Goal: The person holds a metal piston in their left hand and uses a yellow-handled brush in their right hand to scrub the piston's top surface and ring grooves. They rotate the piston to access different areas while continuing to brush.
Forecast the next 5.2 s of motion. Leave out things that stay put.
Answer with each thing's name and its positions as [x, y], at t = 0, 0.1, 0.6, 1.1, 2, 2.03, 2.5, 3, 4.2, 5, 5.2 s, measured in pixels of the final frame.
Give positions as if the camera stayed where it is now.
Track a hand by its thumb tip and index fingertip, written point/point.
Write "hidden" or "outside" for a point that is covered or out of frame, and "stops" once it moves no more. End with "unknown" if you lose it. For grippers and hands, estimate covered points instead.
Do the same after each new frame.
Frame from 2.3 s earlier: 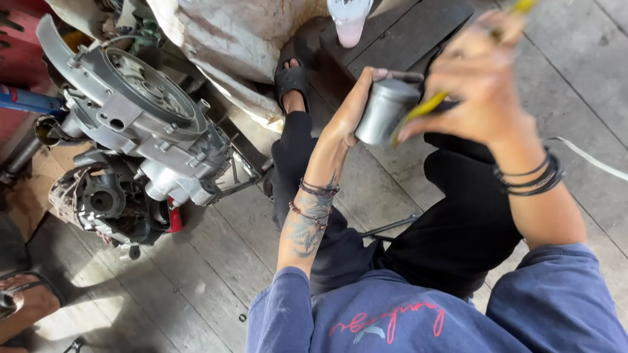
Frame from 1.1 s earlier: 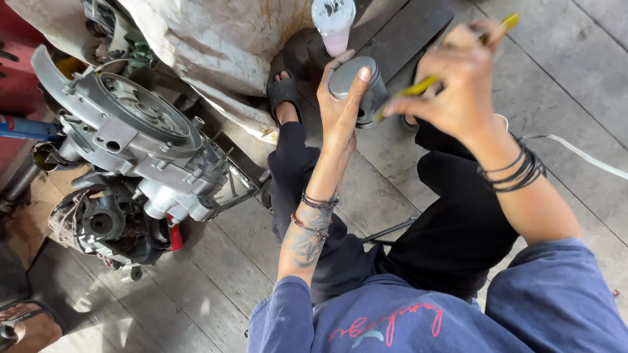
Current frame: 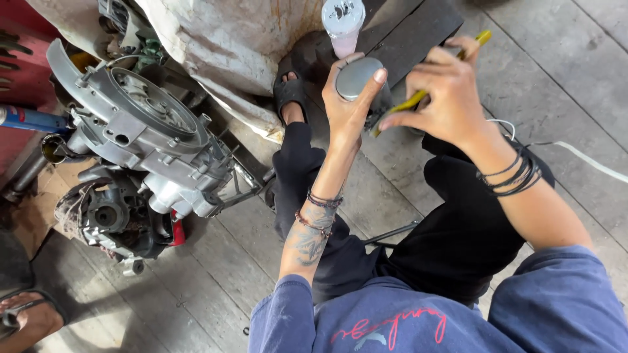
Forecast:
silver metal piston: [365, 88] [363, 87] [357, 91] [381, 70] [457, 93] [457, 93] [450, 100] [448, 114] [396, 79] [389, 85] [387, 81]
yellow-handled wire brush: [432, 86] [451, 62] [506, 21] [439, 75] [501, 55] [501, 55] [489, 64] [497, 80] [470, 63] [480, 69] [461, 82]
left hand: [379, 72]/[364, 56] [376, 72]/[361, 54] [309, 59]/[359, 44] [364, 64]/[381, 57] [447, 163]/[450, 83] [446, 168]/[452, 89] [437, 170]/[454, 97] [397, 89]/[417, 42] [390, 77]/[381, 47] [359, 65]/[397, 55] [361, 66]/[389, 51]
right hand: [379, 133]/[414, 104] [397, 97]/[436, 71] [493, 30]/[483, 16] [390, 98]/[415, 50] [490, 77]/[461, 56] [490, 77]/[459, 56] [483, 86]/[444, 62] [488, 106]/[460, 97] [440, 79]/[445, 73] [452, 88]/[474, 83] [418, 114]/[446, 96]

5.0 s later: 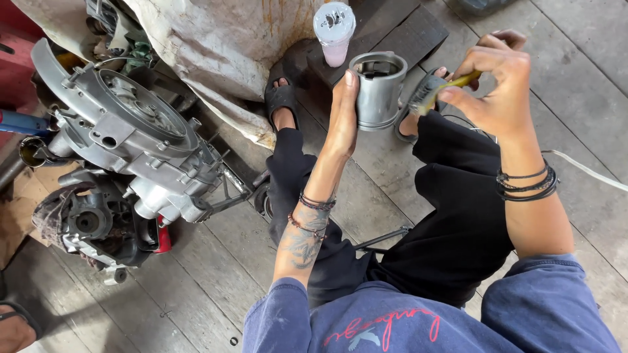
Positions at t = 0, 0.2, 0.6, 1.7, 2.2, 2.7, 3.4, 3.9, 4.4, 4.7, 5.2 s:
silver metal piston: [378, 91] [376, 87] [372, 83] [363, 83] [364, 83] [370, 85] [368, 91] stops
yellow-handled wire brush: [463, 78] [446, 90] [441, 90] [437, 95] [464, 71] [467, 67] [433, 98] [439, 97] [452, 84] [445, 97] [459, 76]
left hand: [350, 71]/[386, 63] [351, 72]/[378, 59] [342, 70]/[371, 58] [330, 84]/[368, 59] [320, 75]/[382, 58] [330, 70]/[372, 46] [332, 74]/[382, 57] [325, 76]/[391, 61] [329, 82]/[390, 61] [340, 85]/[390, 68] [337, 85]/[389, 63]
right hand: [437, 95]/[458, 92] [406, 119]/[431, 104] [398, 118]/[424, 101] [393, 132]/[426, 108] [424, 88]/[458, 81] [419, 89]/[455, 79] [408, 127]/[426, 108] [418, 121]/[438, 106] [425, 110]/[446, 92] [415, 118]/[438, 95] [426, 102]/[448, 80]

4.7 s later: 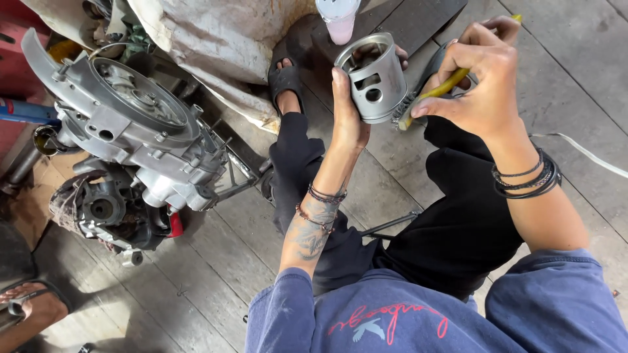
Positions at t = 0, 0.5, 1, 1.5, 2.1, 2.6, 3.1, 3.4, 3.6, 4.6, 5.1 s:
silver metal piston: [373, 78] [370, 76] [371, 76] [371, 64] [362, 62] [359, 54] [365, 59] [366, 61] [367, 60] [380, 80] [377, 81]
yellow-handled wire brush: [455, 77] [472, 53] [467, 51] [449, 70] [455, 59] [455, 42] [451, 36] [466, 28] [455, 47] [453, 54] [448, 65]
left hand: [335, 70]/[392, 47] [332, 70]/[390, 42] [339, 72]/[389, 48] [367, 67]/[356, 35] [363, 62]/[345, 34] [349, 48]/[344, 30] [354, 50]/[349, 25] [359, 51]/[355, 30] [368, 56]/[357, 32] [367, 47]/[381, 57] [364, 50]/[376, 55]
right hand: [420, 103]/[448, 75] [432, 85]/[460, 58] [427, 81]/[459, 57] [394, 113]/[438, 80] [401, 98]/[441, 64] [401, 89]/[440, 50] [395, 69]/[431, 44] [409, 58]/[448, 33] [403, 81]/[435, 55] [404, 91]/[437, 67] [398, 99]/[437, 79]

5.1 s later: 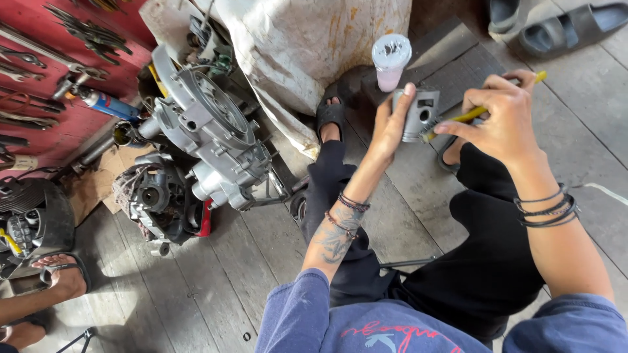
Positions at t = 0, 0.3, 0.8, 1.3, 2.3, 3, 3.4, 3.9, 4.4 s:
silver metal piston: [417, 116] [422, 119] [419, 115] [420, 115] [419, 118] [422, 117] [423, 115] [416, 97] [428, 97]
yellow-handled wire brush: [481, 110] [493, 107] [497, 102] [496, 105] [516, 95] [505, 96] [494, 106] [542, 74] [472, 100]
left hand: [410, 88]/[419, 96] [416, 93]/[425, 98] [402, 95]/[418, 93] [401, 94]/[418, 100] [406, 95]/[417, 103] [407, 95]/[423, 95] [405, 95]/[421, 93] [388, 80]/[430, 81] [406, 85]/[426, 89]
right hand: [434, 132]/[470, 121] [445, 127]/[477, 110] [446, 126]/[481, 109] [443, 126]/[481, 111] [452, 120]/[498, 102] [469, 103]/[498, 105] [454, 121]/[484, 115] [529, 84]/[524, 86] [420, 122]/[457, 78]

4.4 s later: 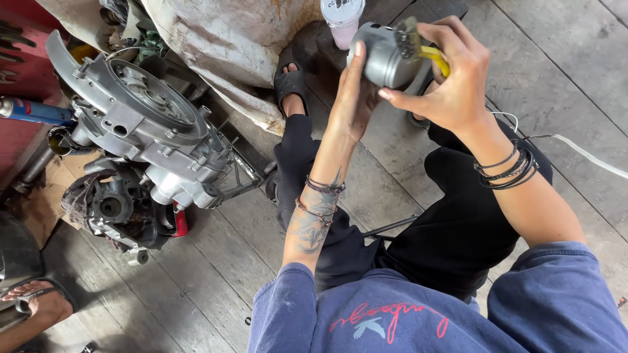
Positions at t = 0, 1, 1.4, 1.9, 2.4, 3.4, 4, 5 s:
silver metal piston: [386, 57] [409, 109] [432, 107] [415, 96] [381, 73] [396, 85] [397, 88] [386, 84]
yellow-handled wire brush: [435, 57] [420, 64] [458, 52] [432, 82] [474, 53] [489, 59] [483, 45] [477, 46]
left hand: [359, 45]/[383, 45] [345, 53]/[420, 67] [334, 48]/[435, 54] [432, 132]/[432, 53] [413, 77]/[376, 39] [425, 104]/[399, 54] [423, 96]/[400, 57] [417, 105]/[390, 55]
right hand: [379, 90]/[415, 31] [414, 91]/[407, 70] [453, 85]/[423, 54] [418, 120]/[408, 50] [452, 60]/[436, 52] [407, 102]/[416, 91] [402, 67]/[416, 66] [420, 72]/[427, 68]

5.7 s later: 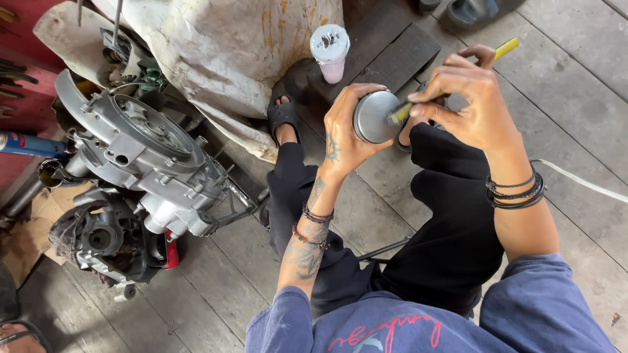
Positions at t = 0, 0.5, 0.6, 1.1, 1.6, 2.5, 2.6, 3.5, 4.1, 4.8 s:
silver metal piston: [377, 117] [391, 124] [390, 123] [393, 124] [392, 123] [379, 122] [379, 124] [371, 108] [365, 105] [380, 120]
yellow-handled wire brush: [453, 81] [457, 71] [458, 72] [461, 66] [457, 74] [464, 71] [452, 87] [438, 93] [445, 88] [447, 93]
left hand: [403, 131]/[382, 92] [410, 137]/[393, 99] [411, 135]/[395, 98] [410, 134]/[394, 98] [413, 129]/[398, 98] [370, 121]/[385, 96] [379, 121]/[385, 98] [401, 122]/[372, 85] [394, 118]/[366, 83] [405, 137]/[385, 96]
right hand: [407, 106]/[415, 105] [411, 95]/[422, 89] [414, 100]/[426, 96] [415, 88]/[425, 86] [411, 103]/[418, 97] [408, 104]/[425, 96] [402, 128]/[409, 119] [386, 130]/[396, 122] [395, 123]/[403, 113] [408, 128]/[415, 119]

